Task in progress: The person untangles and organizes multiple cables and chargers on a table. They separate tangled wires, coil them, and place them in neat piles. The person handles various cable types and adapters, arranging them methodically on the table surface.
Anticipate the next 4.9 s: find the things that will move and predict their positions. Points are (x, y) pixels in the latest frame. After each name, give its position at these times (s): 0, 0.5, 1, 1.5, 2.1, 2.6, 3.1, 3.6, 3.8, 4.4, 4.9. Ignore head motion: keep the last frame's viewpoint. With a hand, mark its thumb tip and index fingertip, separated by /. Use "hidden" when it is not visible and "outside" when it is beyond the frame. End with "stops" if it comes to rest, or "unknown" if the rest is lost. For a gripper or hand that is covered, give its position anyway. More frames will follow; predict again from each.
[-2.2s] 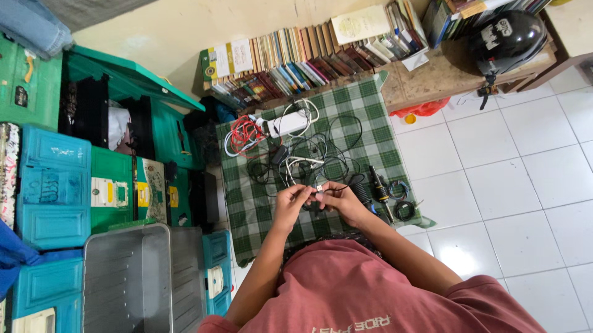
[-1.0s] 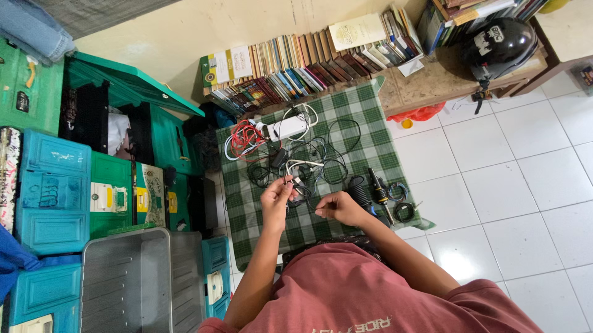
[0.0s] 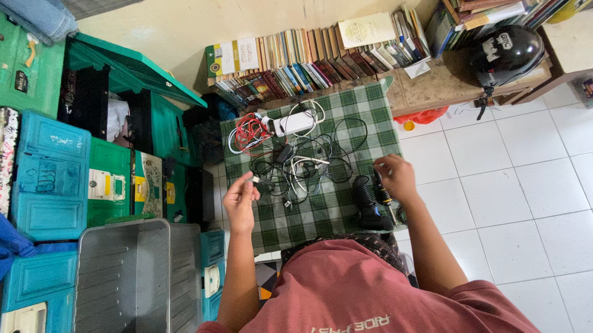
black USB cable: (260, 189) (285, 206) (307, 207) (317, 205) (318, 206) (315, 207) (317, 206) (309, 204) (307, 205) (286, 199) (252, 195)
left hand: (250, 183)/(251, 174) (281, 198)/(287, 193) (304, 203)/(307, 204) (313, 201)/(321, 195) (311, 200)/(312, 198) (306, 193)/(309, 198) (310, 191)/(316, 192) (304, 189)/(309, 192) (302, 190)/(307, 195) (285, 186)/(280, 173) (246, 180)/(243, 172)
right hand: (378, 169)/(377, 166) (397, 153)/(398, 151) (397, 153)/(398, 149) (362, 166)/(361, 164) (330, 189)/(329, 189) (326, 194)/(323, 194) (322, 211)/(316, 189) (318, 213)/(314, 199) (318, 214)/(315, 201) (318, 221)/(315, 218) (330, 232)/(327, 228)

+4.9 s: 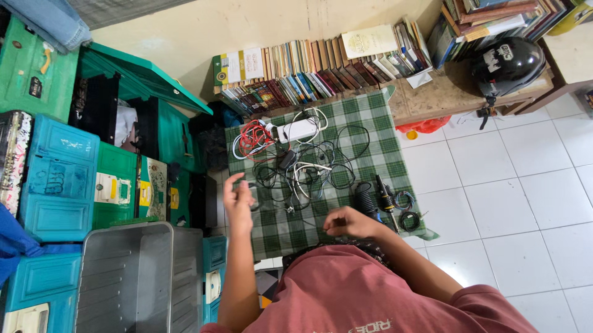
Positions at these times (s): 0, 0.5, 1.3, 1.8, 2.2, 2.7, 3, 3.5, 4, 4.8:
black USB cable: (252, 198) (254, 210) (337, 243) (338, 244) (327, 227) (285, 203) (303, 204) (307, 207) (302, 203) (244, 197)
left hand: (246, 183)/(243, 175) (257, 196)/(261, 189) (346, 255)/(353, 236) (348, 256)/(355, 237) (334, 231)/(335, 221) (283, 193)/(286, 190) (305, 195)/(304, 193) (310, 197)/(307, 196) (301, 193)/(300, 192) (244, 184)/(243, 183)
right hand: (329, 234)/(326, 230) (371, 196)/(368, 194) (445, 166)/(462, 152) (458, 159)/(479, 138) (465, 156)/(490, 129) (358, 179)/(361, 173) (332, 187)/(331, 185) (319, 199)/(316, 198) (312, 214)/(311, 201) (328, 234)/(326, 229)

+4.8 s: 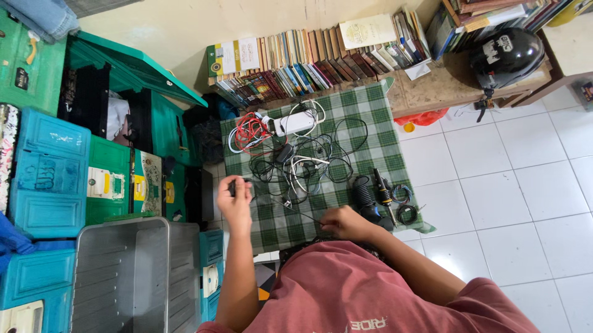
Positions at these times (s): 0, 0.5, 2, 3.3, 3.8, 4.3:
black USB cable: (241, 191) (249, 197) (310, 211) (304, 208) (282, 202) (268, 204)
left hand: (240, 178)/(240, 178) (255, 187)/(254, 185) (319, 206)/(309, 202) (314, 198)/(304, 199) (288, 188)/(278, 195) (276, 190)/(264, 197)
right hand: (325, 229)/(323, 224) (336, 209)/(335, 208) (319, 202)/(321, 198) (315, 211)/(307, 197) (314, 219)/(309, 217) (339, 203)/(336, 202)

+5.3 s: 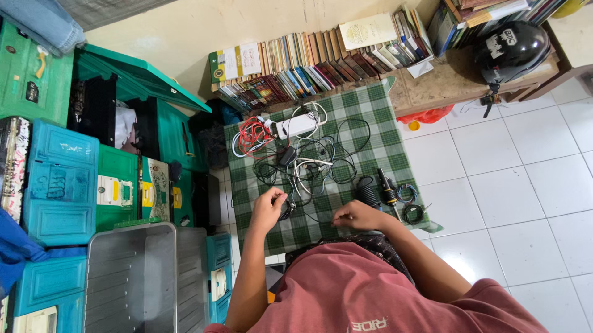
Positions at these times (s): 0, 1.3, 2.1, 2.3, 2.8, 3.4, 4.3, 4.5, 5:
black USB cable: (284, 209) (309, 207) (308, 205) (309, 205) (310, 202) (322, 204) (318, 203) stops
left hand: (285, 194)/(282, 195) (316, 200)/(314, 198) (313, 194)/(307, 195) (313, 194)/(308, 195) (311, 192)/(307, 194) (318, 194)/(316, 204) (315, 191)/(315, 205) (310, 189)/(311, 203) (315, 196)/(323, 198)
right hand: (336, 225)/(336, 224) (344, 179)/(342, 177) (326, 199)/(322, 198) (324, 201)/(320, 199) (320, 207)/(314, 198) (322, 214)/(319, 200) (324, 212)/(326, 198) (322, 213)/(324, 205) (324, 203)/(326, 195)

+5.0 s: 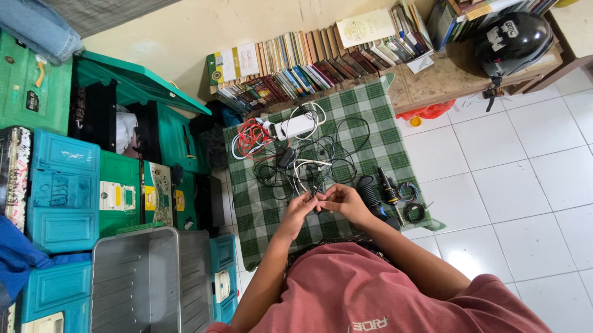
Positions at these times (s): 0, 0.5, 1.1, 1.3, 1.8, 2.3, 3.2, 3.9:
black USB cable: (316, 203) (320, 206) (311, 203) (300, 203) (313, 209) (313, 209) (316, 210) (316, 218)
left hand: (313, 197)/(322, 199) (315, 200)/(328, 200) (296, 189)/(314, 196) (288, 188)/(306, 196) (307, 196)/(320, 204) (308, 198)/(319, 201) (310, 203)/(319, 208) (322, 205)/(316, 216)
right hand: (323, 204)/(325, 196) (323, 207)/(321, 201) (334, 194)/(331, 196) (337, 216)/(336, 214) (324, 221)/(314, 232) (322, 217)/(320, 222) (332, 198)/(332, 194) (330, 198)/(339, 194)

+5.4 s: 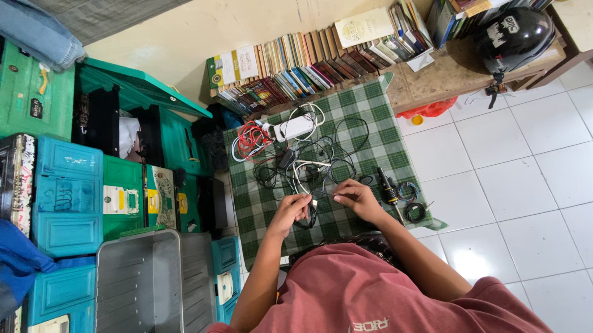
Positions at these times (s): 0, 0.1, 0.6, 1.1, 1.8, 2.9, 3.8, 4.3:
black USB cable: (307, 213) (309, 214) (314, 210) (314, 211) (316, 211) (311, 205) (287, 200) (310, 202)
left hand: (308, 195)/(306, 210) (308, 196)/(307, 210) (311, 193)/(311, 208) (311, 193)/(310, 208) (312, 193)/(311, 208) (306, 190)/(306, 205) (281, 182)/(282, 197) (304, 199)/(308, 205)
right hand: (336, 199)/(335, 196) (336, 197)/(335, 194) (332, 191)/(325, 193) (331, 194)/(324, 194) (328, 195)/(323, 197) (316, 213)/(312, 196) (329, 206)/(329, 203) (336, 189)/(337, 184)

